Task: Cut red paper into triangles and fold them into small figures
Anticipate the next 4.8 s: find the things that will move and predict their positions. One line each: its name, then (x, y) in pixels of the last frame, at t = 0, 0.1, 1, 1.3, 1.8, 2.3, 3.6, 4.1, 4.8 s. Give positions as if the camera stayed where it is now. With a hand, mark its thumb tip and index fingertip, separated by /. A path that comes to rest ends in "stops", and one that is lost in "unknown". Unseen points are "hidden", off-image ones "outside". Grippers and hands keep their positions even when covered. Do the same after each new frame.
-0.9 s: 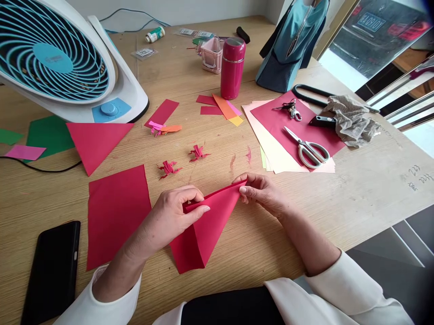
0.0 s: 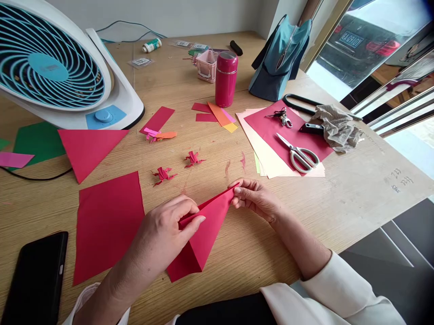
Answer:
red paper sheet with a diagonal fold: (204, 227) (204, 228) (203, 226) (202, 225) (201, 224) (195, 226) (196, 232) (195, 233) (190, 225)
left hand: (197, 213)/(193, 222) (198, 214)/(194, 222) (196, 210)/(191, 216) (195, 209)/(194, 214) (194, 208)/(189, 215) (193, 207)/(188, 214) (202, 209)/(196, 208) (202, 208)/(194, 209) (218, 236)/(222, 219)
right hand: (235, 190)/(231, 189) (235, 189)/(231, 189) (238, 187)/(237, 188) (239, 185)/(237, 186) (238, 185)/(240, 187) (235, 189)/(239, 190) (241, 202)/(236, 208) (240, 209)/(222, 207) (240, 210)/(217, 205)

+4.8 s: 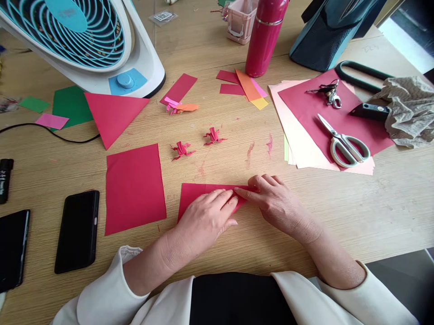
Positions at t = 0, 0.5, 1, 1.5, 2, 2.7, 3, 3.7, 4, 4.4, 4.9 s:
red paper sheet with a diagonal fold: (205, 203) (203, 205) (203, 205) (203, 205) (203, 206) (204, 205) (207, 211) (210, 213) (210, 215) (210, 214) (204, 209)
left hand: (233, 218)/(238, 203) (236, 232)/(239, 201) (240, 232)/(240, 199) (241, 233)/(243, 200) (242, 234)/(243, 200) (242, 245)/(237, 201) (220, 210)/(232, 200) (221, 205)/(233, 203) (220, 205)/(234, 203) (218, 206)/(231, 201) (232, 222)/(233, 198)
right hand: (258, 196)/(234, 187) (258, 198)/(236, 188) (252, 214)/(241, 195) (251, 219)/(251, 192) (253, 213)/(240, 191) (244, 227)/(238, 196) (243, 229)/(237, 198) (235, 242)/(227, 214) (223, 257)/(216, 226) (208, 286)/(196, 254) (234, 240)/(228, 209)

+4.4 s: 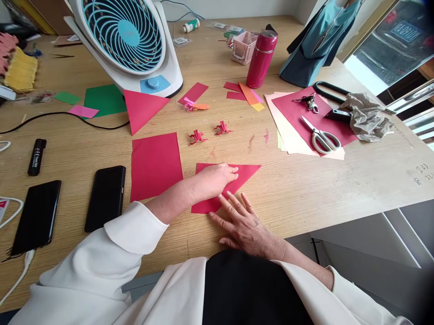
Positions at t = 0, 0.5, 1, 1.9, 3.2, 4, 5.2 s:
red paper sheet with a diagonal fold: (220, 186) (216, 180) (217, 179) (240, 212) (242, 155) (231, 134) (208, 127)
white-handled scissors: (319, 136) (319, 136) (319, 136) (319, 136) (319, 136) (314, 137) (254, 177)
left hand: (226, 180)/(236, 179) (238, 193)/(238, 175) (242, 217)/(252, 189) (212, 241)/(218, 234) (228, 142)/(218, 125) (226, 130)/(228, 121) (211, 124)/(209, 98)
right hand: (219, 242)/(209, 215) (242, 199)/(237, 176) (253, 193)/(254, 170) (279, 251)/(263, 238) (253, 161)/(254, 179) (324, 132)/(323, 135) (254, 176)/(245, 183)

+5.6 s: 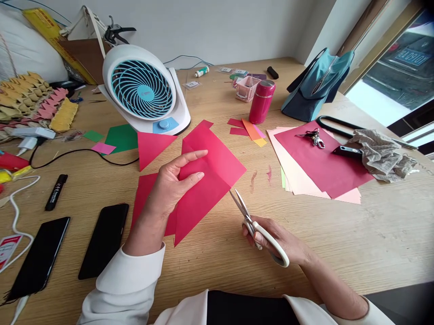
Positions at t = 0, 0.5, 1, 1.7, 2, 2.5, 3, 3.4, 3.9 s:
red paper sheet with a diagonal fold: (207, 179) (210, 181) (210, 184) (211, 186) stops
left hand: (205, 173)/(206, 152) (212, 182)/(215, 159) (213, 185)/(217, 158) (215, 187)/(219, 160) (215, 187)/(217, 158) (214, 187)/(217, 158) (215, 186)/(216, 157) (218, 189)/(221, 160) (219, 189)/(221, 160)
right hand: (252, 236)/(246, 239) (246, 233)/(245, 237) (243, 232)/(245, 238) (243, 233)/(247, 239) (243, 233)/(247, 240) (243, 231)/(250, 239) stops

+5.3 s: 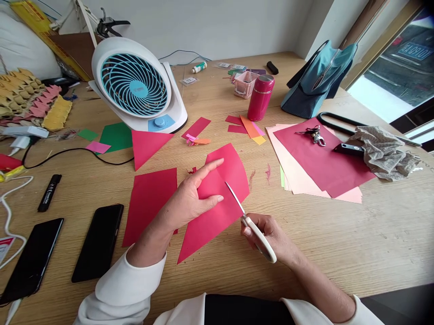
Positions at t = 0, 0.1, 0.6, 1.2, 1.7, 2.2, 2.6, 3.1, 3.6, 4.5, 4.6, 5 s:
red paper sheet with a diagonal fold: (214, 193) (214, 193) (216, 196) (217, 200) (218, 203) (217, 206) (213, 203) (207, 198) (204, 198) (205, 203) stops
left hand: (221, 196)/(222, 159) (222, 197)/(223, 159) (224, 199)/(226, 161) (221, 179)/(217, 180) (223, 183)/(219, 187) (225, 184)/(220, 190) (217, 179)/(213, 182) (209, 173)/(207, 174) (209, 174)/(205, 176) (212, 176)/(207, 180) (213, 176)/(208, 179) (216, 176)/(211, 180)
right hand: (241, 229)/(251, 239) (241, 229)/(250, 239) (241, 228)/(252, 239) (238, 232)/(251, 238) (236, 231)/(247, 237) (238, 231)/(250, 241) (242, 232)/(246, 243) (242, 234)/(242, 242) (242, 236)/(242, 244) (241, 234)/(251, 245) (241, 234)/(251, 245) (242, 235)/(244, 243)

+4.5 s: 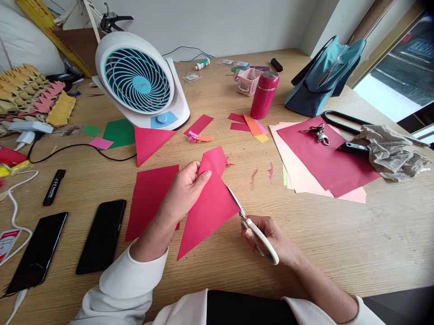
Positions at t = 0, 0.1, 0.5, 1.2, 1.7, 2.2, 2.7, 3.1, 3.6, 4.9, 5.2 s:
red paper sheet with a diagonal fold: (207, 200) (208, 198) (209, 198) (209, 198) (210, 198) (210, 198) (212, 200) (215, 202) (215, 202) (217, 210) (217, 211)
left hand: (215, 172)/(209, 177) (215, 172)/(211, 176) (218, 173)/(213, 177) (218, 173)/(213, 177) (218, 173)/(214, 178) (219, 173)/(215, 178) (222, 177)/(215, 186) (225, 178)/(221, 186) (226, 179)/(220, 188) (232, 183)/(228, 188) (231, 184)/(227, 191)

